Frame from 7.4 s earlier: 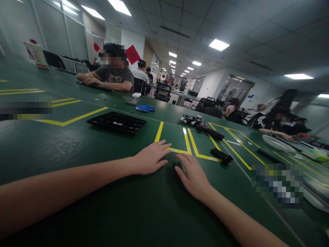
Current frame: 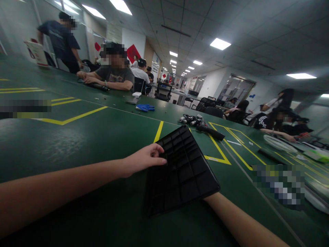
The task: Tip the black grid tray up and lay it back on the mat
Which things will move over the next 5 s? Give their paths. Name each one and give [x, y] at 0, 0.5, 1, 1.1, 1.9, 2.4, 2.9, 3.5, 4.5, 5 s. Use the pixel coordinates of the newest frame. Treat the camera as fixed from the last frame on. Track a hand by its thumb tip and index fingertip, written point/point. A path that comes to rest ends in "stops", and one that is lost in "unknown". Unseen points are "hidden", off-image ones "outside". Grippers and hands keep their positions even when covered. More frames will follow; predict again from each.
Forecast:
black grid tray: [181, 170] [170, 148] [111, 120] [111, 121] [107, 121] [107, 121] [107, 121] [107, 121] [109, 122] [120, 132]
small black plastic part: hidden hidden [222, 153] [222, 154] [224, 160] [236, 171] [236, 171] [224, 159] [221, 163] [178, 166]
left hand: [165, 162]/[164, 155] [158, 148]/[154, 141] [116, 121]/[101, 122] [113, 116]/[103, 118] [150, 146]/[152, 135] [157, 196]/[160, 178] [151, 160]/[154, 151] [138, 143]/[143, 142] [115, 127]/[100, 121] [120, 135]/[111, 134]

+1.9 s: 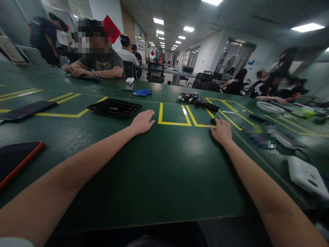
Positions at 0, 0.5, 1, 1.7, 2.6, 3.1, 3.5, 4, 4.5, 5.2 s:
black grid tray: [115, 108] [115, 108] [115, 108] [115, 108] [115, 108] [127, 115] [169, 130] [168, 138] stops
small black plastic part: [214, 122] [222, 126] [222, 126] [215, 123] [213, 125] [180, 129] hidden hidden hidden hidden
left hand: [155, 121]/[155, 113] [169, 148]/[168, 140] [159, 129]/[159, 124] [145, 121]/[148, 120] [122, 112]/[108, 109] [129, 116]/[121, 117] [161, 131]/[159, 130] [160, 140]/[159, 133] [153, 135]/[151, 136] [155, 139]/[160, 136]
right hand: [212, 126]/[215, 119] [190, 141]/[189, 136] [212, 133]/[213, 126] [214, 124]/[220, 121] [211, 127]/[215, 122] [179, 134]/[180, 125] [167, 140]/[166, 131] [167, 145]/[163, 133] [168, 145]/[162, 134] [167, 147]/[164, 138]

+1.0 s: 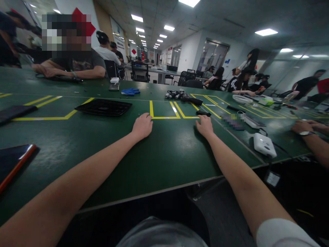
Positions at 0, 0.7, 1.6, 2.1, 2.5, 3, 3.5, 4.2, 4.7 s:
black grid tray: [104, 107] [104, 107] [107, 108] [120, 113] [161, 121] [161, 127] stops
small black plastic part: [203, 114] [199, 114] [197, 116] [170, 121] hidden hidden hidden hidden hidden
left hand: [152, 122]/[152, 118] [138, 117]/[141, 117] [114, 110]/[99, 109] [122, 114]/[114, 116] [155, 123]/[153, 122] [155, 130]/[152, 125] [148, 125]/[146, 127] [151, 128]/[154, 126] [151, 125]/[149, 125]
right hand: [196, 122]/[197, 117] [198, 116]/[203, 113] [196, 118]/[199, 114] [169, 125]/[170, 118] [161, 129]/[159, 123] [161, 133]/[156, 124] [161, 134]/[155, 126] [161, 134]/[158, 128] unknown

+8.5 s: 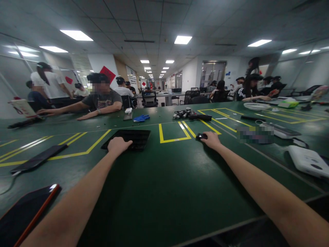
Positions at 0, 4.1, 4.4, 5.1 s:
small black plastic part: [202, 137] [208, 134] [209, 136] [213, 138]
right hand: [201, 139]/[202, 134] [207, 136]/[206, 131] [207, 137]/[210, 131] [184, 143]/[182, 137]

